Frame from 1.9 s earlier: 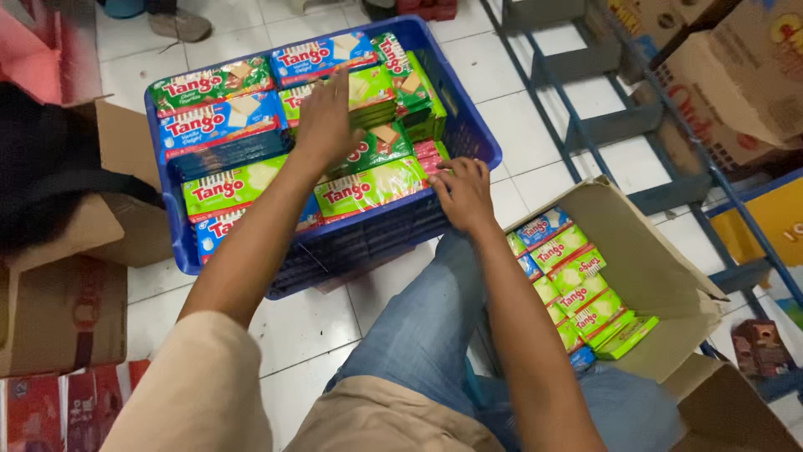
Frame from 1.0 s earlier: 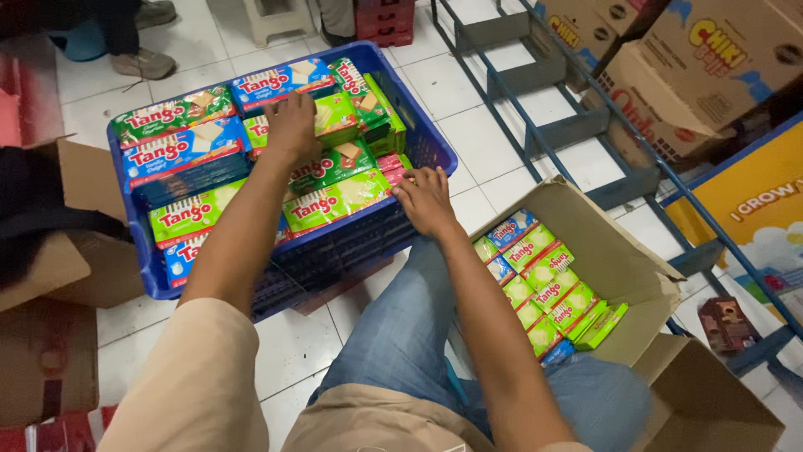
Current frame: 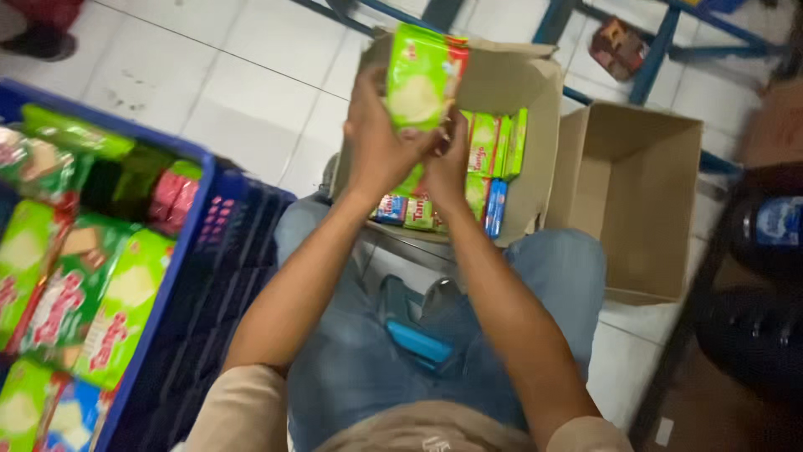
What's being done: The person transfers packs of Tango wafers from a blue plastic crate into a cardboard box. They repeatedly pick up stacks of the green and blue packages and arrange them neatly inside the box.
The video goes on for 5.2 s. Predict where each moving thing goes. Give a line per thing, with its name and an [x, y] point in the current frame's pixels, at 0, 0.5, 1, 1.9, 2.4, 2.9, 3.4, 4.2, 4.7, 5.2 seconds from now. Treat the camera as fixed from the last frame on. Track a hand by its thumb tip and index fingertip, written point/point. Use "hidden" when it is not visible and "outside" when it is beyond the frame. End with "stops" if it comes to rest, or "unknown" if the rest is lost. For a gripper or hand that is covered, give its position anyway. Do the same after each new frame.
stack of light green Tango wafer packs: [423, 85] [477, 140] [460, 131] [452, 124] [442, 139] stops
left hand: [440, 130]/[386, 73] [383, 117]/[353, 89] [397, 118]/[372, 101] [375, 148]/[347, 123] [356, 127]/[345, 109] [112, 280]/[108, 273] outside outside outside outside
right hand: [406, 136]/[442, 104] [474, 137]/[492, 140] [452, 128]/[470, 128] [440, 153]/[447, 125] [411, 146]/[412, 147] [130, 232]/[105, 226] [118, 248]/[139, 236] [117, 253]/[145, 244] [129, 249]/[152, 237] [123, 248]/[151, 242]

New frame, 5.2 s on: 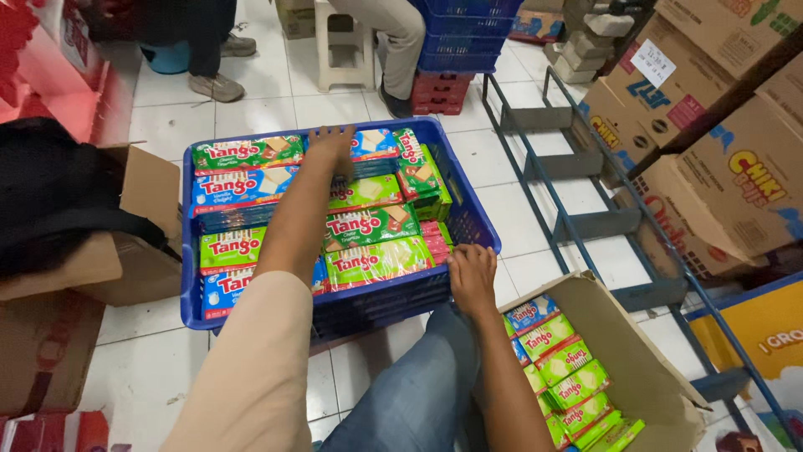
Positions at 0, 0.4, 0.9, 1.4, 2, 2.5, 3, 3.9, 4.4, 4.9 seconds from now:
stack of blue Tango wafer packs: [354, 146] [409, 155] [643, 296] [587, 438] [527, 429] [523, 407] [527, 371] [538, 403] stops
stack of blue Tango wafer packs: [243, 187] [243, 187] [243, 187] [243, 187] [243, 187] [243, 187] [243, 187] [243, 187] [265, 209] [309, 196]
left hand: [349, 168]/[351, 131] [409, 184]/[409, 132] [647, 320]/[619, 275] [582, 344]/[573, 330] [573, 350]/[572, 335] [566, 335]/[566, 317] [548, 306]/[545, 306] [299, 220]/[282, 171] [281, 238]/[269, 186] [319, 231]/[298, 175]
right hand: [449, 258]/[451, 266] [450, 257]/[453, 265] [631, 330]/[657, 331] [601, 430]/[620, 450] [539, 425]/[551, 429] [527, 404]/[552, 409] [529, 356]/[552, 363] [448, 264]/[448, 262] stops

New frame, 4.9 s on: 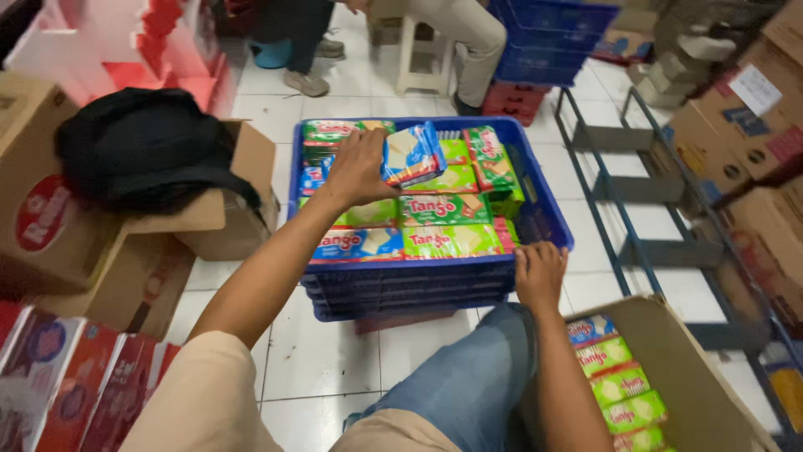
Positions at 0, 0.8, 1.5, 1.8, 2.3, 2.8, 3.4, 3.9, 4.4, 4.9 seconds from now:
stack of blue Tango wafer packs: [395, 158] [757, 352] outside [688, 430] [682, 414] [652, 374] [659, 380] outside stops
stack of dark green Tango wafer packs: [341, 131] [341, 131] [341, 131] [341, 131] [341, 131] [341, 131] [341, 131] [341, 131] [341, 131] [363, 164]
left hand: [400, 194]/[388, 136] [781, 400]/[737, 328] [674, 375]/[662, 352] [668, 370]/[657, 348] [649, 343]/[643, 328] [638, 339]/[625, 319] [627, 334]/[617, 317] [645, 364]/[643, 356] [524, 252]/[531, 233] [370, 194]/[377, 150]
right hand: [516, 251]/[519, 252] [686, 392]/[742, 403] outside [701, 440]/[717, 445] [693, 421]/[716, 429] [671, 387]/[685, 385] [653, 387]/[678, 395] [640, 438]/outside [568, 244]/[582, 226] [502, 255]/[501, 243]

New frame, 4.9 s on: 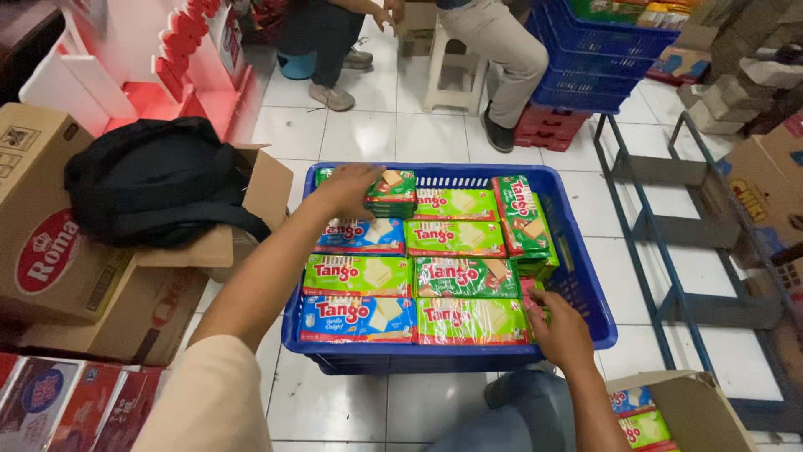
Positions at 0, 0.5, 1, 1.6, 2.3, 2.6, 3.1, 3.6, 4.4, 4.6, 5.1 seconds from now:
stack of dark green Tango wafer packs: [369, 185] [368, 187] [370, 188] [497, 212] outside outside outside outside outside outside outside
left hand: [373, 223]/[385, 171] [369, 220]/[375, 173] [369, 224]/[376, 169] [482, 242]/[499, 186] outside outside outside outside outside outside outside
right hand: [529, 310]/[529, 293] [529, 307]/[530, 294] [526, 307]/[529, 294] [562, 322]/[566, 307] outside outside outside outside outside outside outside

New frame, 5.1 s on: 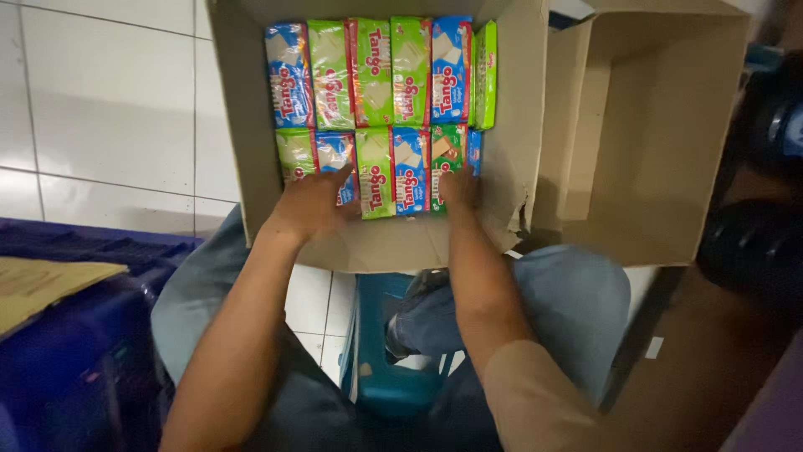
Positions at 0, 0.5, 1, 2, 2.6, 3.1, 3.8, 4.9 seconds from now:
light green Tango wafer pack: outside outside outside outside outside outside [485, 72] [473, 51]
left hand: [359, 208]/[352, 170] [258, 297]/[254, 292] outside outside outside outside [391, 161]/[380, 122] [382, 140]/[384, 116]
right hand: [447, 178]/[461, 173] [277, 172]/[263, 154] [1, 343]/outside outside [1, 354]/outside outside [480, 107]/[495, 102] [464, 70]/[470, 47]

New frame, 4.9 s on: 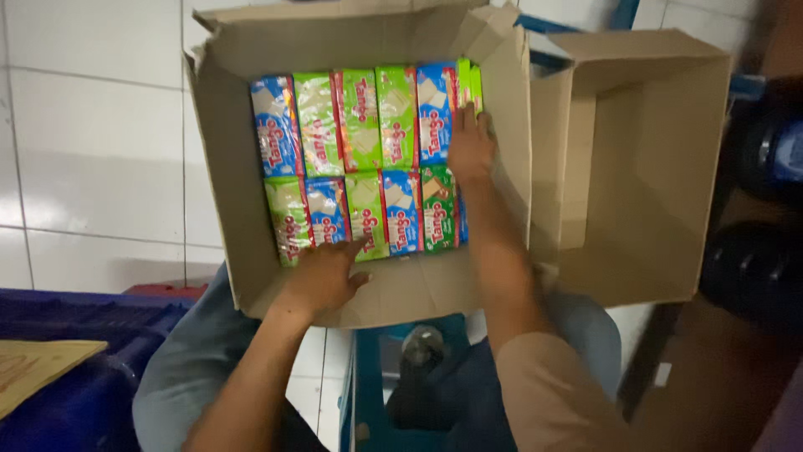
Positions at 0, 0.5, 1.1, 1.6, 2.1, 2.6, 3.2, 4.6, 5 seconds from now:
light green Tango wafer pack: [470, 100] [484, 122] stops
left hand: [366, 275]/[367, 239] [395, 295]/[396, 258] [391, 311]/[391, 273] [315, 382]/[315, 375] outside outside outside outside outside
right hand: [458, 138]/[461, 111] [471, 186]/[493, 164] [471, 206]/[485, 181] [337, 237]/[323, 213] outside outside outside outside outside

